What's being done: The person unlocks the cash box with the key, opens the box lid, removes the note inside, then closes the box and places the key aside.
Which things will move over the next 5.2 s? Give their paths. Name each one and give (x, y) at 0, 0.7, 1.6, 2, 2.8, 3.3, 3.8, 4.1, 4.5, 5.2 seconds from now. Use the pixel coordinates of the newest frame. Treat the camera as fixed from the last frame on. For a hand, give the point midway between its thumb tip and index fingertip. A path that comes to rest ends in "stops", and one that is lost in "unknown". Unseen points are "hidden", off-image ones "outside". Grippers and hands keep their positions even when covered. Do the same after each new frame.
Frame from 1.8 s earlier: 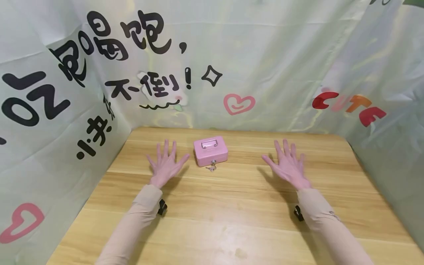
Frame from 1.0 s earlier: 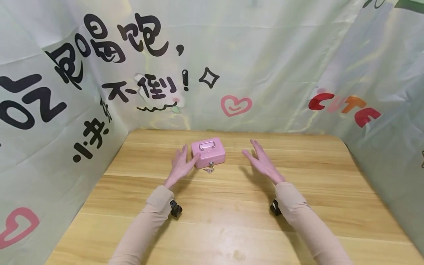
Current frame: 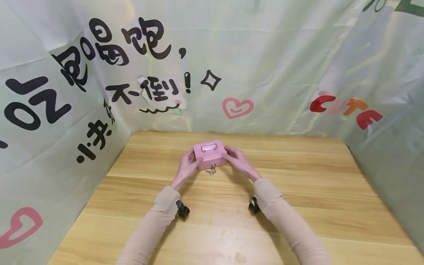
pink cash box: (211, 155) (222, 162) (229, 167) stops
bunch of small keys: (212, 170) (212, 170) (212, 170) (212, 170) (227, 184) (228, 185) stops
left hand: (201, 153) (212, 160) (219, 161) (221, 163) stops
right hand: (228, 150) (240, 160) (250, 169) (247, 178) (234, 186) (237, 187) (237, 187) (239, 186) (248, 174) (247, 169)

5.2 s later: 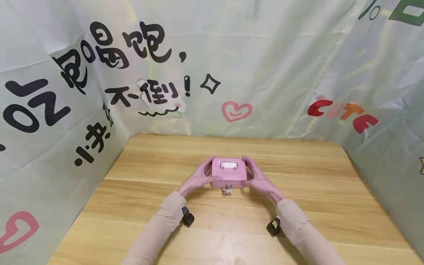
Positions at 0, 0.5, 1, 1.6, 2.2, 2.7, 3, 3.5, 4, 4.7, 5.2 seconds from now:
left hand: (221, 168) (220, 171) (219, 166) (218, 157) (217, 155) (218, 163) (221, 170) stops
right hand: (246, 171) (247, 172) (248, 166) (250, 158) (250, 155) (249, 157) (247, 160) (240, 165) (231, 169) (228, 175) (229, 175)

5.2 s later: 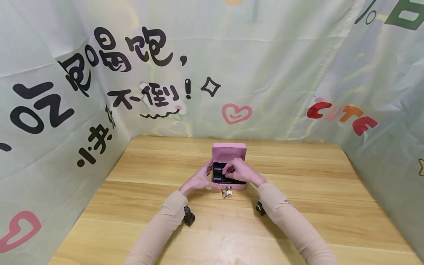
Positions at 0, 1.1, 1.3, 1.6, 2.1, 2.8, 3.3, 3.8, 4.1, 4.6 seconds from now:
black coin tray: (229, 174) (237, 171) (243, 170) (251, 172) (264, 169) stops
right hand: (229, 176) (237, 173) (243, 174) (253, 176) (265, 173) (266, 171) (265, 171) (264, 171) (261, 169) (250, 169)

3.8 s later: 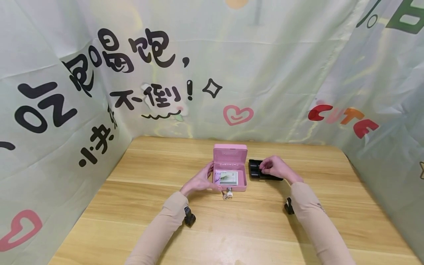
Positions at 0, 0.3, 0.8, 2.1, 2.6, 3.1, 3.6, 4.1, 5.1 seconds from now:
folded green banknote: (229, 177) (229, 177) (229, 177) (229, 177) (229, 177) (229, 178) (229, 177) (232, 173) (250, 178)
right hand: (265, 172) (262, 171) (251, 170) (234, 174) (231, 176) (230, 175) (231, 173) (236, 167) (255, 172)

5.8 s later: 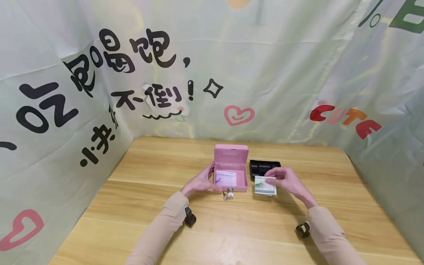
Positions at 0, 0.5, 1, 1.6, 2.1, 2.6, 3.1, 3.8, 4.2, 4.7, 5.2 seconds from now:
right hand: (270, 180) (269, 185) (269, 187) (271, 186) (275, 185) (277, 176) (266, 170) (248, 170) (237, 170) (231, 172) (229, 174)

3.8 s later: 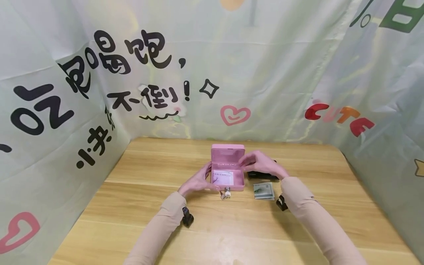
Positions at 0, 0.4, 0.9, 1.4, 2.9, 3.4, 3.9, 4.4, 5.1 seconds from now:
folded purple banknote: (223, 177) (223, 177) (223, 177) (223, 177) (223, 177) (223, 178) (223, 178) (226, 171) (234, 167)
right hand: (244, 169) (234, 169) (227, 172) (226, 173) (226, 171) (228, 172) (230, 173) (233, 164) (243, 160)

